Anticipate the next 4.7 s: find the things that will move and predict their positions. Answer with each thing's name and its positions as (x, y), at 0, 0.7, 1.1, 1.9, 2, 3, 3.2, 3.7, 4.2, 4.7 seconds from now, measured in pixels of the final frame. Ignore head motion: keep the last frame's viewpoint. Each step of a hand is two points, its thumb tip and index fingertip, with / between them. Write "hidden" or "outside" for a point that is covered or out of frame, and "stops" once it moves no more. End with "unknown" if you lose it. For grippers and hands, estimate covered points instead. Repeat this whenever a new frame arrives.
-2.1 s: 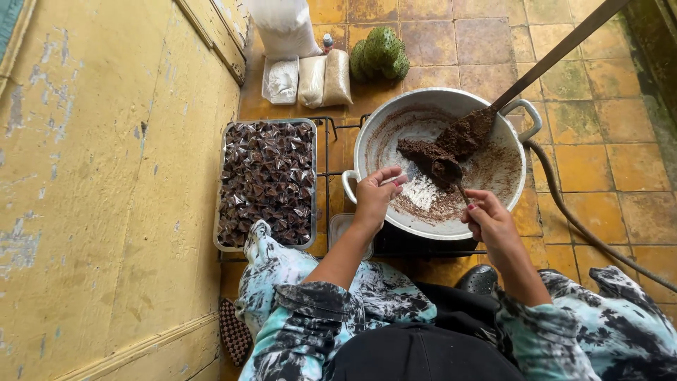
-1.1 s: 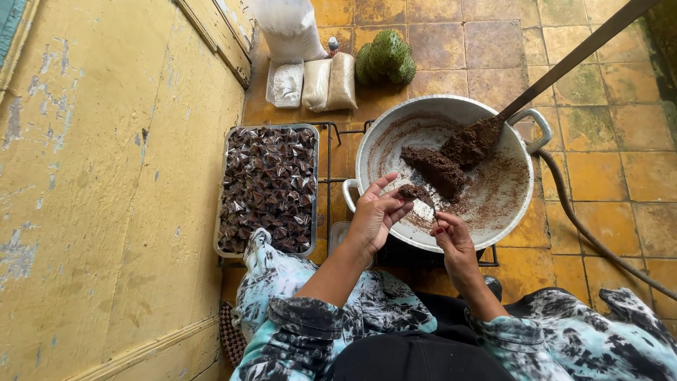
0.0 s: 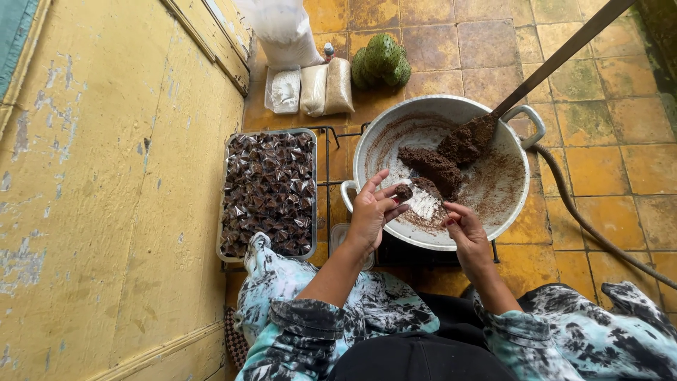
metal spoon: (444, 204) (484, 209) stops
clear plastic wrapper with brown sweet paste: (402, 194) (408, 207) (416, 213) (434, 215) (435, 217) (433, 213) (435, 215) (440, 225) (438, 218) (433, 217)
left hand: (394, 203)/(386, 170) (394, 198)/(398, 195) (406, 204)/(405, 202) (427, 225)/(432, 204) (433, 227)/(437, 207) (427, 215)/(429, 203) (427, 213)/(433, 204) (435, 221)/(442, 211) (435, 216)/(435, 204) (426, 206)/(433, 202)
right hand: (450, 219)/(446, 202) (436, 217)/(431, 205) (427, 224)/(427, 211) (450, 222)/(440, 201) (451, 225)/(445, 198) (447, 218)/(450, 212) (450, 215)/(452, 195) (453, 214)/(431, 197) (451, 212)/(450, 207) (442, 216)/(443, 212)

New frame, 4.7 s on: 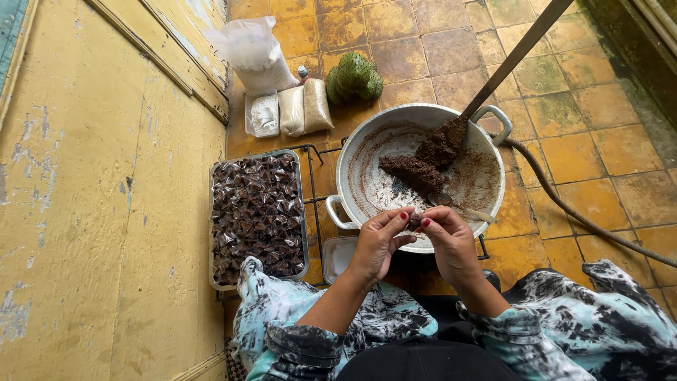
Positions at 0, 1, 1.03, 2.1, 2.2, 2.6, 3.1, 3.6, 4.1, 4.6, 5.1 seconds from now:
clear plastic wrapper with brown sweet paste: (415, 222) (413, 218) (413, 217) (409, 214) (409, 214) (405, 211) (407, 211) (406, 212) (404, 212) stops
left hand: (406, 212)/(412, 208) (405, 213)/(407, 207) (405, 213)/(407, 207) (402, 210)/(404, 203) (403, 210)/(404, 203) (398, 209)/(401, 200) (400, 209)/(401, 201) (400, 212)/(400, 204) (397, 211)/(397, 204) (397, 210)/(398, 206) (392, 209)/(393, 204)
right hand: (423, 220)/(423, 216) (421, 224)/(419, 208) (421, 223)/(419, 208) (417, 210)/(415, 205) (417, 210)/(415, 205) (428, 203)/(411, 195) (419, 209)/(415, 205) (417, 209)/(412, 206) (412, 208)/(407, 208) (413, 210)/(408, 210) (407, 208)/(403, 210)

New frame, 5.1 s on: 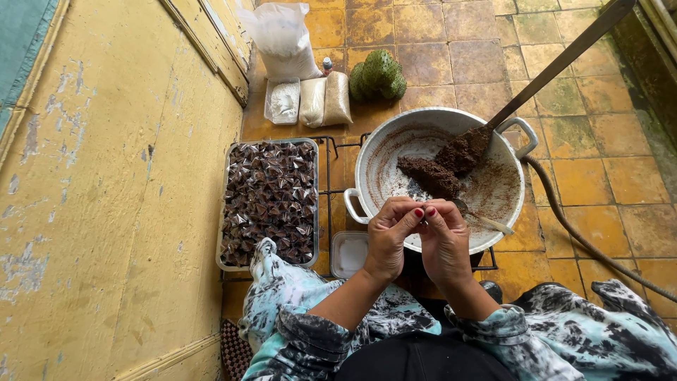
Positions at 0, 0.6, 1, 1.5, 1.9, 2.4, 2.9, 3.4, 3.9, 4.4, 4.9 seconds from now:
clear plastic wrapper with brown sweet paste: (424, 213) (425, 213) (427, 213) (430, 217) (431, 212) (425, 213) (420, 213) (354, 196) (295, 167) (289, 164) hidden
left hand: (416, 207)/(418, 203) (416, 203)/(407, 187) (420, 212)/(419, 204) (424, 213)/(425, 207) (423, 211)/(421, 203) (419, 210)/(418, 204) (414, 213)/(412, 205) (361, 222)/(355, 209) (358, 236)/(353, 230) (350, 225)/(348, 223) (380, 243)/(374, 219)
right hand: (432, 208)/(427, 210) (436, 209)/(427, 201) (435, 211)/(432, 207) (437, 213)/(433, 209) (438, 210)/(434, 208) (431, 212)/(429, 210) (429, 211)/(427, 208) (368, 203)/(368, 191) (303, 169)/(300, 162) (294, 161)/(286, 157) (303, 174)/(293, 167)

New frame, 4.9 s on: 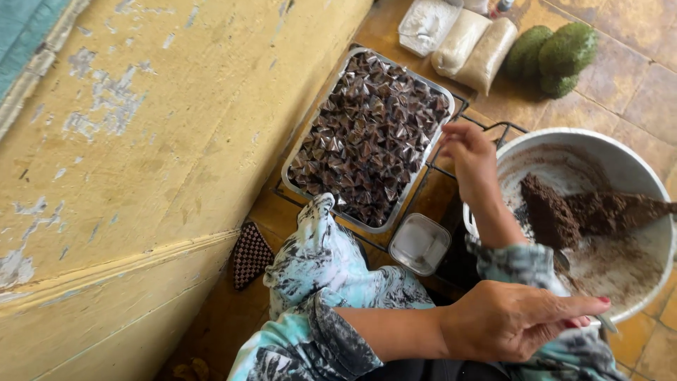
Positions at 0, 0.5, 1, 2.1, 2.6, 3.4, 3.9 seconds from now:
metal spoon: (581, 289) (581, 289) (581, 289) (581, 289) (573, 284) (563, 253) (554, 252)
small clear plastic sheet: hidden hidden hidden (555, 296) (568, 265) (581, 266) (586, 261)
left hand: (571, 332)/(600, 312) (533, 368)/(539, 377) (525, 342)/(541, 351) (554, 280)/(591, 253) (563, 259)/(582, 251) (573, 262)/(596, 253) (562, 255)/(597, 248)
right hand: (449, 147)/(441, 133) (412, 247)/(408, 224) (419, 237)/(424, 240) (567, 268)/(559, 259) (586, 292)/(584, 290) (551, 275)/(559, 258) (551, 282)/(557, 251)

